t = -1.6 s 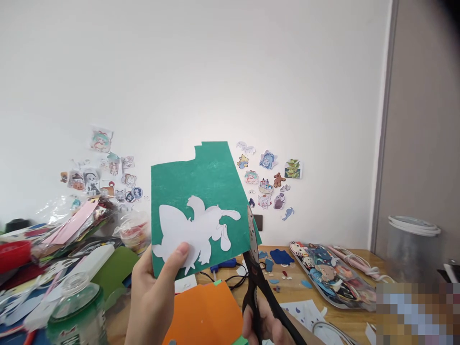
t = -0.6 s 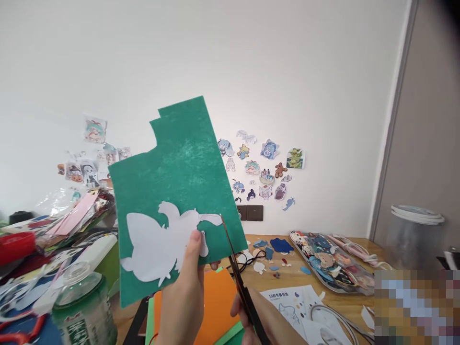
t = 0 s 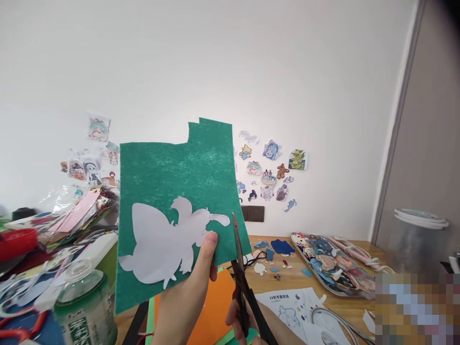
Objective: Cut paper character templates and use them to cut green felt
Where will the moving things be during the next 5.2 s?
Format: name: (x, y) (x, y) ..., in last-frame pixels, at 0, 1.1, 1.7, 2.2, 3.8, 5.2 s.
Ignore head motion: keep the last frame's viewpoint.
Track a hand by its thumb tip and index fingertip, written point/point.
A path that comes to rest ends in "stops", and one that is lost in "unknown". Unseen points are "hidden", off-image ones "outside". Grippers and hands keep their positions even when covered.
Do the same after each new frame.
green felt sheet: (181, 199) (206, 213) (219, 213) (223, 217) (221, 222) (223, 235)
white paper character template: (170, 241) (184, 226) (187, 220) (191, 219) (184, 227) (194, 240)
black-handled scissors: (241, 276) (250, 273) (249, 279) (244, 288) (246, 294) (254, 291)
left hand: (211, 233)/(202, 279) (205, 236)/(198, 224) (214, 235)/(198, 218) (215, 241)/(206, 230) (213, 250)/(202, 237) (228, 262)/(206, 232)
right hand: (229, 295)/(228, 325) (277, 321)/outside (236, 309)/(229, 324) outside outside outside

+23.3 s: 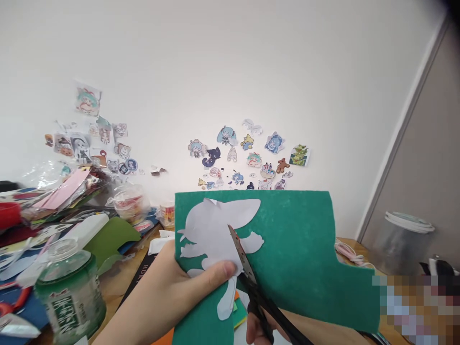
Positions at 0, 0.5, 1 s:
green felt sheet: (272, 257) (266, 262) (262, 261)
left hand: (230, 250)/(231, 241) (227, 257)/(232, 251) (230, 265)/(229, 262)

